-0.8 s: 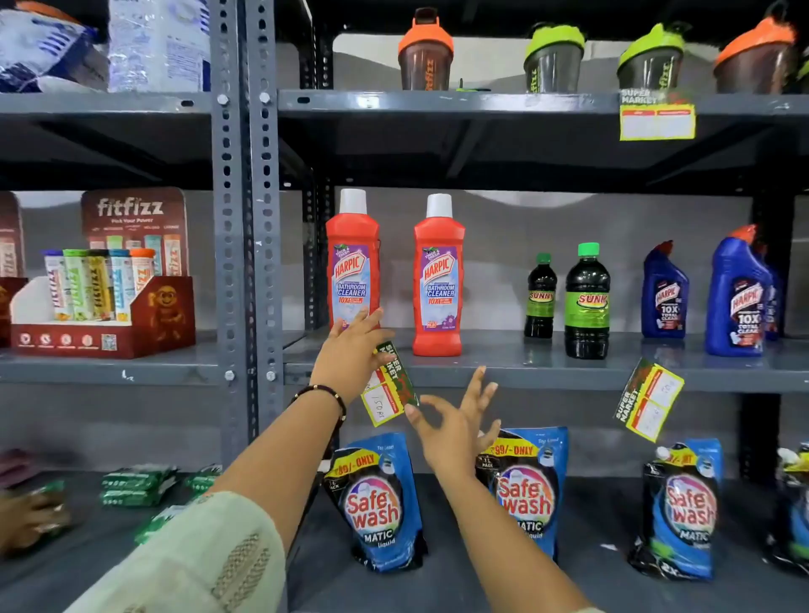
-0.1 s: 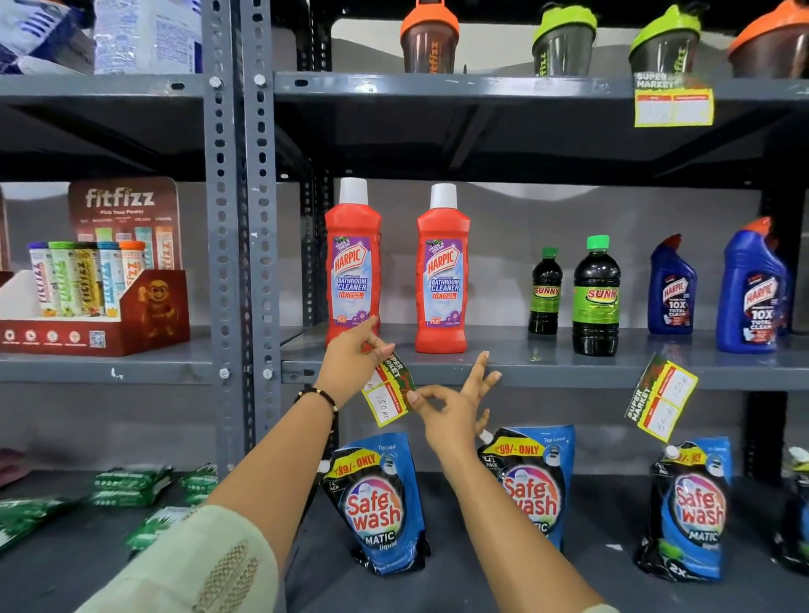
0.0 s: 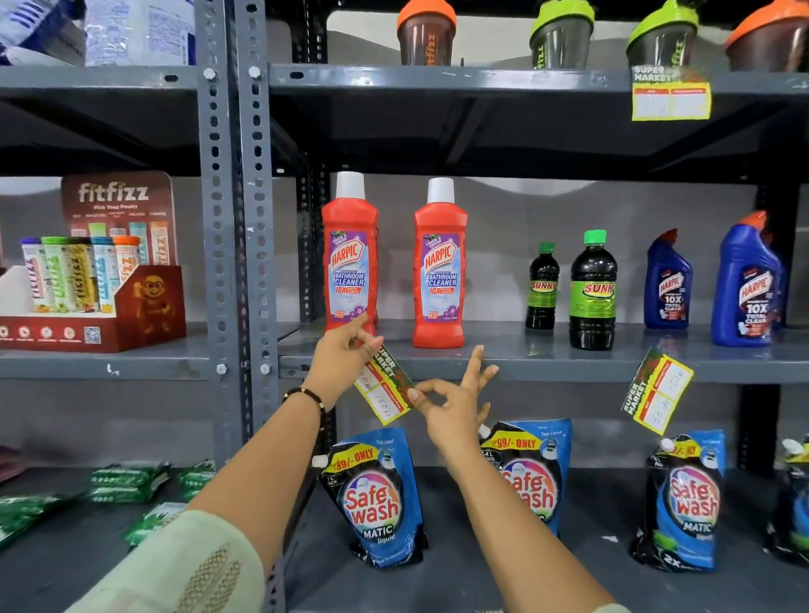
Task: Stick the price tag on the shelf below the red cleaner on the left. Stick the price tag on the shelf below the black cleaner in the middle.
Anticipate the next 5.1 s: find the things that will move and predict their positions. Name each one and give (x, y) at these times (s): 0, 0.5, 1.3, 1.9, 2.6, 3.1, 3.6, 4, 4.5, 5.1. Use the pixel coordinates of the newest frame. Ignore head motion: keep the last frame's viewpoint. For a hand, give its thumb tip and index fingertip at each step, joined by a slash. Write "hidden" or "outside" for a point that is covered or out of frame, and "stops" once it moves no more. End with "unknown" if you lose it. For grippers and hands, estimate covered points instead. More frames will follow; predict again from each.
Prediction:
yellow supermarket price tag: (657, 392) (657, 392) (657, 392) (657, 392) (657, 392) (657, 392) (656, 392) (663, 407) (646, 410) (648, 388)
left hand: (379, 340)/(371, 351) (363, 371)/(357, 386) (368, 362)/(364, 380) (389, 356)/(337, 337) (462, 361)/(428, 325) (627, 395)/(614, 403) (625, 409)/(623, 422) (621, 405)/(625, 424) (618, 389)/(611, 404) (617, 365)/(609, 383)
right hand: (407, 391)/(407, 392) (416, 384)/(414, 385) (422, 362)/(424, 371) (410, 362)/(440, 333) (488, 367)/(509, 327) (664, 370)/(660, 344) (648, 360)/(654, 361) (659, 377)/(676, 381) (657, 390)/(671, 401) (653, 369)/(671, 359)

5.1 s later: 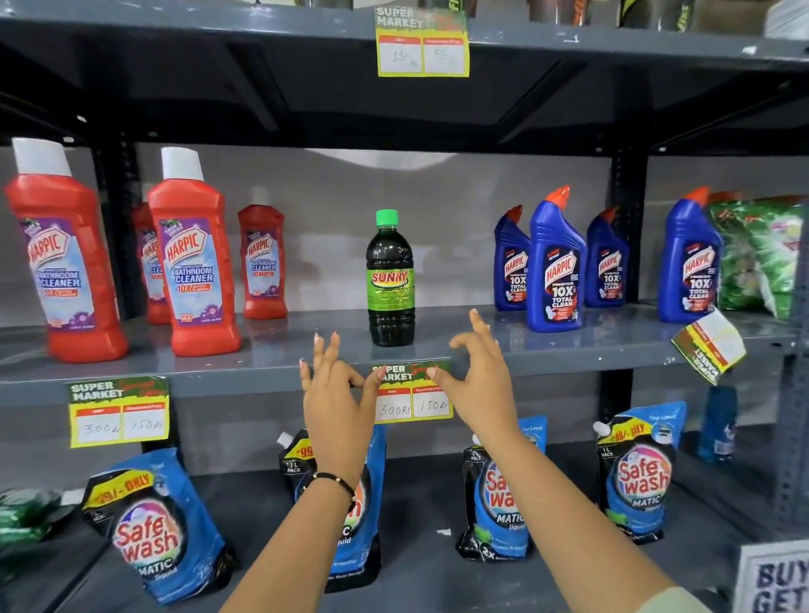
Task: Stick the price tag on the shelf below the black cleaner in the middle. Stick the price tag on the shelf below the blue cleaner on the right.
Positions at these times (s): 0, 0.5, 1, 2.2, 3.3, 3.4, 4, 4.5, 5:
yellow supermarket price tag: (413, 392) (412, 392) (433, 391) stops
yellow supermarket price tag: (709, 345) (709, 345) (709, 345) (710, 359) (708, 370) (709, 370) (700, 370) stops
left hand: (383, 368)/(365, 390) (397, 367)/(358, 342) (438, 355)/(410, 329) (725, 378)/(717, 376) (673, 349)/(676, 361) (671, 351)/(677, 363) (658, 351)/(652, 362) (680, 348)/(656, 347) (676, 349)/(657, 347)
right hand: (427, 368)/(446, 356) (414, 361)/(454, 314) (468, 372)/(498, 321) (680, 344)/(666, 339) (706, 352)/(719, 359) (706, 351)/(722, 360) (697, 349)/(724, 359) (688, 344)/(705, 316) (689, 344)/(695, 316)

